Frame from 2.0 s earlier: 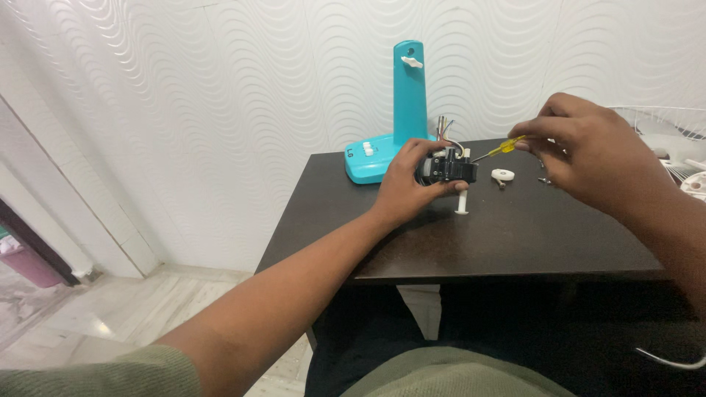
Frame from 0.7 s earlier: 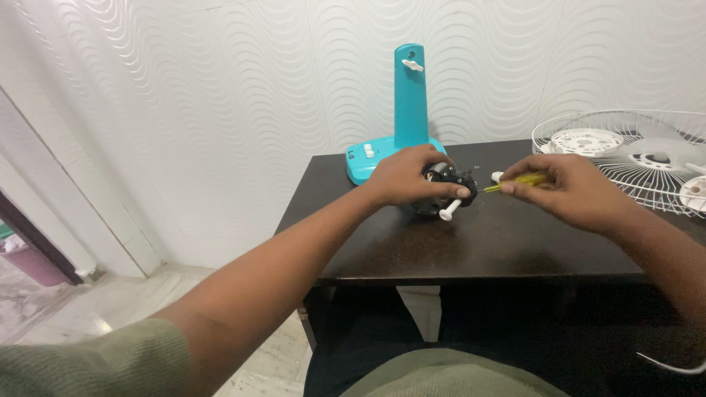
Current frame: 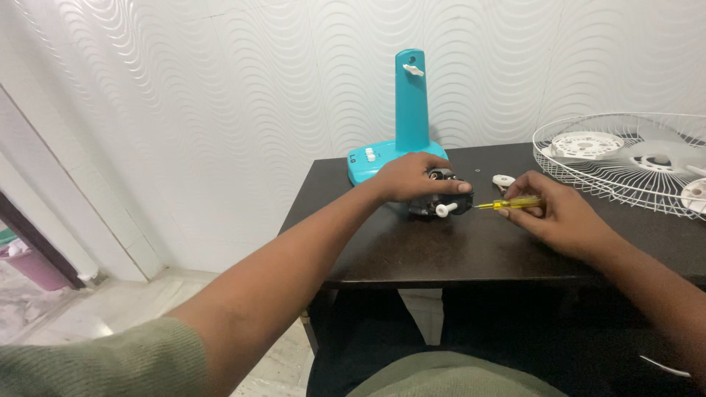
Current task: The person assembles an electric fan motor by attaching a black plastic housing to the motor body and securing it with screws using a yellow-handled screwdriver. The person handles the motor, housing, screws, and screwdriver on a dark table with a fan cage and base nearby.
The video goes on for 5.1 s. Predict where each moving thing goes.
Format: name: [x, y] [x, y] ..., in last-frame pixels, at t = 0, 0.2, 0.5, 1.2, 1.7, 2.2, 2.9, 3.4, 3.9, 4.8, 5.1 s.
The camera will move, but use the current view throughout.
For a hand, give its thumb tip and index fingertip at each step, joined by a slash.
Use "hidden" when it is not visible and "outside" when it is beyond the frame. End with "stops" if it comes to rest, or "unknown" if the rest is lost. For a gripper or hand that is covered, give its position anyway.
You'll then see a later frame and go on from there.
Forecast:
fan motor with black plastic housing: [435, 195] [435, 194] [434, 195] [432, 196] [428, 195] [437, 188] [436, 166] [428, 165] stops
yellow-handled screwdriver: [502, 204] [501, 205] [500, 209] [492, 217] [513, 171] [478, 141] [466, 127] [519, 114] [507, 127] [502, 142] [500, 146]
left hand: [466, 195]/[449, 180] [467, 200]/[449, 176] [466, 194]/[448, 181] [465, 182]/[442, 184] [457, 149]/[444, 184] [464, 134]/[476, 161] [448, 196]/[432, 147] [440, 193]/[423, 146] [439, 190]/[423, 146] [439, 195]/[421, 145] [437, 195]/[420, 147]
right hand: [503, 214]/[508, 200] [508, 215]/[504, 204] [496, 212]/[502, 213] [492, 221]/[501, 217] [530, 188]/[511, 174] [448, 205]/[465, 162] [452, 149]/[457, 151] [531, 113]/[527, 113] [511, 112]/[512, 115] [499, 135]/[518, 151] [490, 164]/[502, 147]

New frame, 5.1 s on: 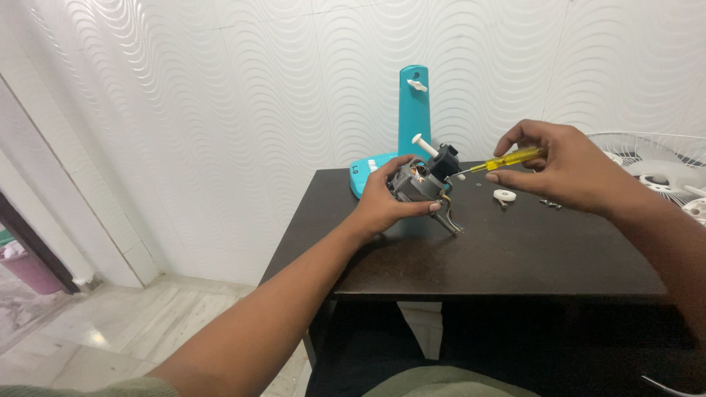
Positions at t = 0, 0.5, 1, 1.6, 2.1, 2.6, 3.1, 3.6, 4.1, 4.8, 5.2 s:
fan motor with black plastic housing: [422, 183] [420, 183] [421, 181] [420, 183] [420, 183] [419, 186] [408, 210] [412, 209] stops
yellow-handled screwdriver: [499, 162] [494, 165] [495, 163] [493, 164] [493, 163] [485, 179] [473, 210] [469, 201] [477, 195] stops
left hand: [435, 210]/[419, 160] [432, 210]/[418, 159] [432, 210]/[419, 159] [432, 213]/[422, 160] [434, 212]/[419, 159] [417, 209]/[427, 173] [404, 211]/[410, 208] [413, 203]/[413, 221] [413, 199]/[412, 214] stops
right hand: [489, 180]/[501, 163] [482, 180]/[499, 169] [488, 172]/[497, 166] [486, 171]/[505, 167] [482, 171]/[495, 163] [491, 182]/[500, 187] [470, 211]/[476, 214] [482, 195]/[492, 206] [475, 204]/[485, 200] [473, 188]/[484, 193] [471, 195]/[478, 192]

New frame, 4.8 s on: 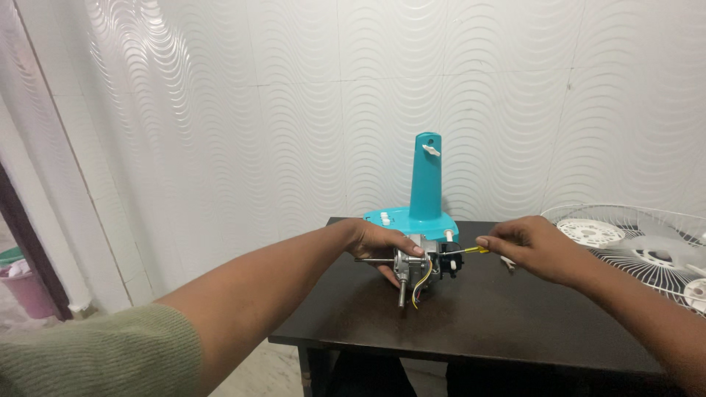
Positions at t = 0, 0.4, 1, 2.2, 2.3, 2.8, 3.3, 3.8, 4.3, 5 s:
right hand: [480, 247]/[490, 252] [478, 254]/[485, 251] [477, 254]/[483, 255] [476, 253]/[486, 251] [477, 250]/[489, 257] [471, 255]/[472, 244] [474, 255]/[478, 242] [475, 253]/[486, 250] [472, 255]/[477, 249] [469, 251]/[476, 249]

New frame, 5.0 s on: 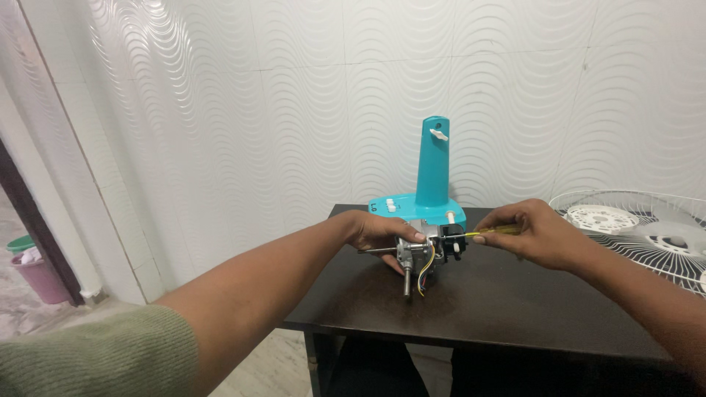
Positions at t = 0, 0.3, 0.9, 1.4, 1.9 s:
yellow-handled screwdriver: [481, 233] [480, 234] [472, 237] [474, 238] [464, 236]
left hand: [424, 238]/[426, 253] [424, 238]/[423, 255] [417, 244]/[420, 252] [413, 246]/[420, 242] [409, 247]/[417, 245]
right hand: [474, 240]/[481, 237] [470, 241]/[478, 238] [462, 233]/[480, 252] [475, 251]/[468, 240] [462, 250]/[456, 234]

